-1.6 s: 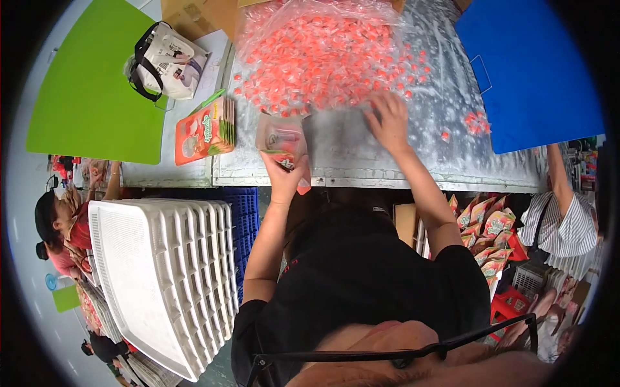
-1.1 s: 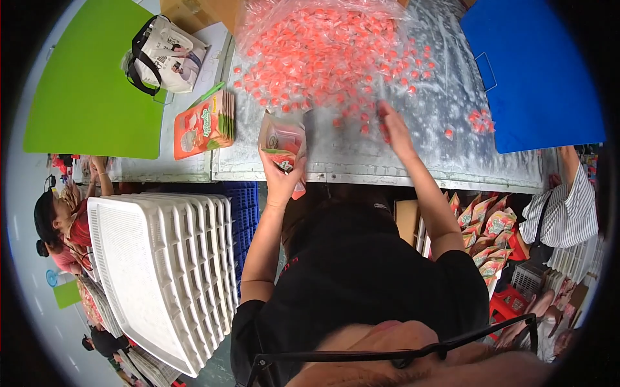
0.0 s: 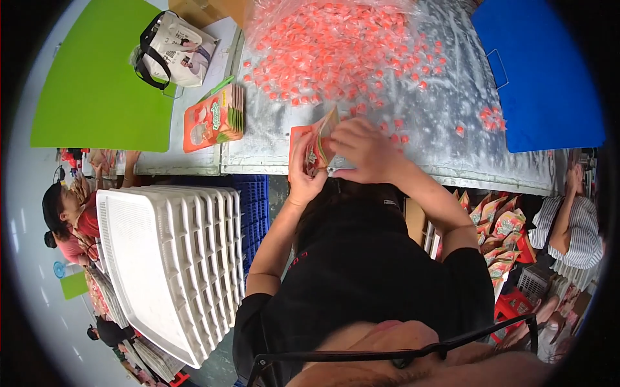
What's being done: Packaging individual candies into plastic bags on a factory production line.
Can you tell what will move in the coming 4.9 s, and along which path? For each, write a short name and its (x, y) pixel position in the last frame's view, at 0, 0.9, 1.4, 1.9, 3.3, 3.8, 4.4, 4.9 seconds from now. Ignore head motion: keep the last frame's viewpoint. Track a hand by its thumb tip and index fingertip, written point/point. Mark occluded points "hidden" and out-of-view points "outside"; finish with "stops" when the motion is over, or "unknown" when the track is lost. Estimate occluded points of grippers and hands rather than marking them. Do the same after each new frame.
red printed candy pouch: (315, 145) (318, 171) (317, 156) (310, 152) (285, 135) (270, 141) (262, 144) (264, 153)
left hand: (318, 166)/(307, 133) (317, 190)/(312, 146) (327, 175)/(306, 131) (342, 165)/(320, 124) (315, 147)/(261, 121) (299, 153)/(253, 131) (291, 156)/(245, 135) (289, 163)/(238, 143)
right hand: (344, 167)/(334, 149) (367, 168)/(367, 144) (382, 152)/(380, 137) (342, 128)/(349, 125) (386, 130)/(382, 110) (407, 118)/(407, 100) (378, 138)/(375, 120) (314, 159)/(303, 138)

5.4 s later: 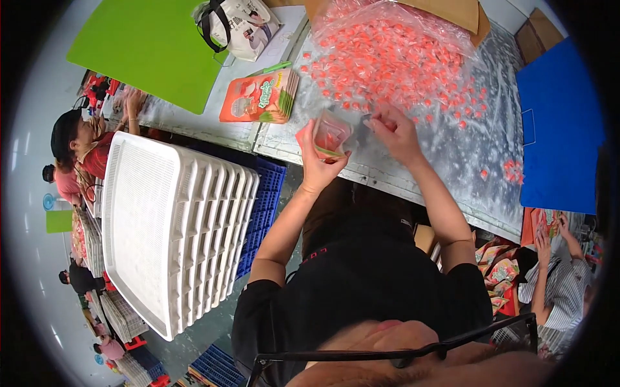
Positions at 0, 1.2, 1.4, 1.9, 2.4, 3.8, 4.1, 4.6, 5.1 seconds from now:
red printed candy pouch: (328, 137) (341, 144) (356, 137) (367, 144) (363, 138) (353, 148) (343, 146) (326, 147) (119, 217)
left hand: (348, 155)/(309, 120) (383, 145)/(345, 110) (363, 140)/(327, 107) (363, 134)/(367, 138) (352, 129)/(362, 130) (335, 127)/(341, 123) (311, 123)/(324, 125) (292, 130)/(299, 130) (104, 245)/(114, 233)
right hand: (371, 124)/(374, 124) (365, 141)/(365, 138) (379, 147)/(376, 146) (383, 163)/(383, 159) (392, 153)/(390, 145) (364, 127)/(361, 123) (354, 122)/(351, 117) (338, 117)/(335, 115) (241, 125)/(226, 111)

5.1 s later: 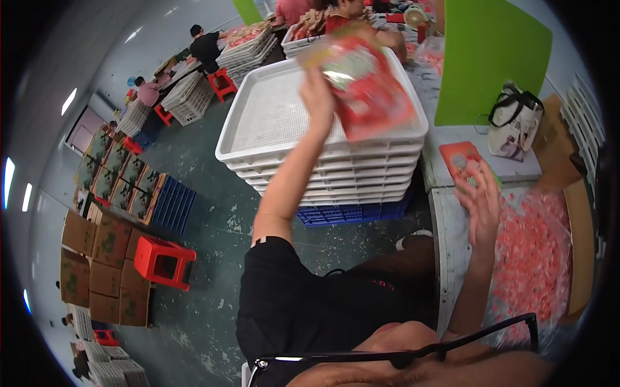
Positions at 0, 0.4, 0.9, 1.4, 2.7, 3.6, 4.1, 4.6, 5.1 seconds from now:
red printed candy pouch: (360, 85) (245, 76) (259, 82) (265, 78) stops
red printed candy pouch: hidden hidden hidden (486, 165) (493, 199) (481, 216) (468, 243) (451, 267) (440, 256)
left hand: (315, 70)/(324, 79) (232, 74)/(230, 76) (249, 89)/(237, 82) (438, 111)/(440, 98) (473, 212)/(471, 203) (467, 227)/(460, 224) (461, 274)/(456, 267) (426, 270)/(452, 263) (423, 258)/(445, 243)
right hand: (481, 185)/(477, 164) (475, 242)/(469, 239) (469, 260)/(464, 258) (465, 242)/(473, 235) (466, 236)/(480, 222) (456, 247)/(469, 236) (433, 267)/(438, 256) (461, 271)/(464, 266) (462, 261)/(477, 251)

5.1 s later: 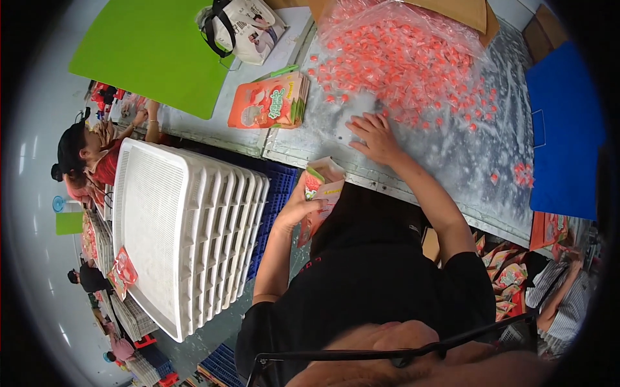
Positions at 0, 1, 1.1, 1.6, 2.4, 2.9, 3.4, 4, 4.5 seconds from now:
red printed candy pouch: (321, 196) (316, 177) (316, 173) (320, 164) (333, 159) (351, 144) (324, 147) (319, 150) (320, 149)
handful of wrapped pink candies: hidden hidden hidden hidden hidden hidden (388, 136) (385, 152) (385, 152)
left hand: (322, 203)/(321, 166) (323, 189)/(312, 150) (323, 185)/(314, 146) (336, 177)/(334, 138) (349, 170)/(339, 128) (357, 160)/(335, 122) (341, 157)/(312, 131) (336, 162)/(309, 135) (334, 161)/(308, 134)
right hand: (355, 144)/(352, 122) (363, 154)/(358, 132) (362, 156)/(357, 141) (362, 146)/(360, 142) (349, 134)/(350, 127) (388, 109)/(375, 104) (388, 144)/(388, 127) (411, 150)/(406, 135) (425, 137)/(410, 131)

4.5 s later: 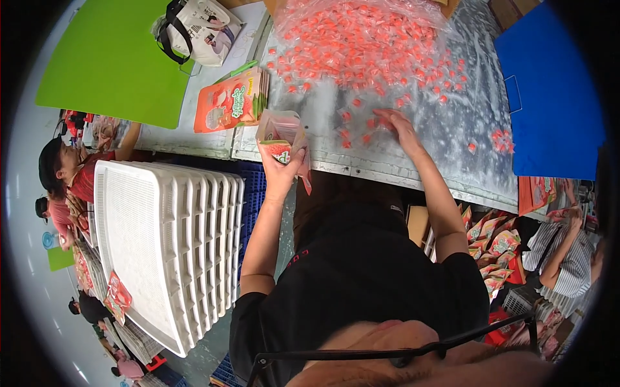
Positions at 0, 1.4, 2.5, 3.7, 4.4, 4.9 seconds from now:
red printed candy pouch: (283, 141) (281, 144) (319, 140) (291, 147) (298, 147) (304, 148)
left hand: (302, 152)/(272, 128) (299, 153)/(271, 132) (329, 159)/(304, 121) (309, 157)/(284, 135) unknown
right hand: (393, 114)/(377, 110) (349, 151)/(344, 134) (340, 99)/(334, 97) (380, 126)/(374, 110) (400, 117)/(391, 107) (362, 143)/(363, 130)

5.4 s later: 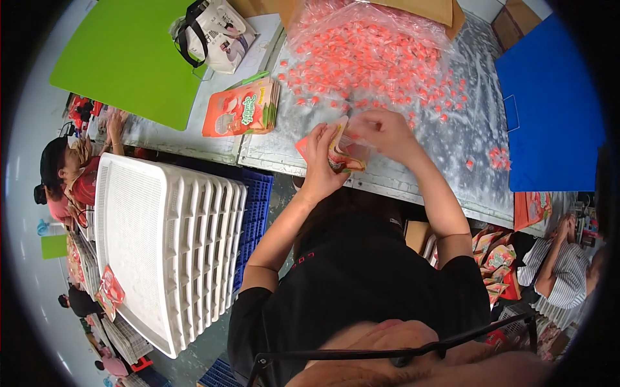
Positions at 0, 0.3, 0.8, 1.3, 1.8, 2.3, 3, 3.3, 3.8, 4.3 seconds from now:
red printed candy pouch: (341, 149) (345, 145) (338, 142) (332, 155) (340, 145) (290, 155) (305, 165) (295, 167) (302, 164) (304, 167)
left hand: (346, 167)/(332, 126) (349, 165)/(336, 124) (353, 163)/(309, 129) (341, 171)/(336, 134) (341, 165)/(338, 151) (279, 153)/(280, 146) (279, 151)/(289, 148) (274, 157)/(284, 156) (284, 153)/(291, 149) (262, 152)/(286, 144)
right hand: (357, 125)/(354, 119) (351, 111)/(350, 112) (359, 157)/(354, 150) (358, 170)/(356, 168) (352, 159)/(345, 150) (308, 130)/(304, 124) (312, 126)/(306, 124) (304, 136)/(301, 134) (310, 142)/(304, 140) (309, 137)/(306, 135)

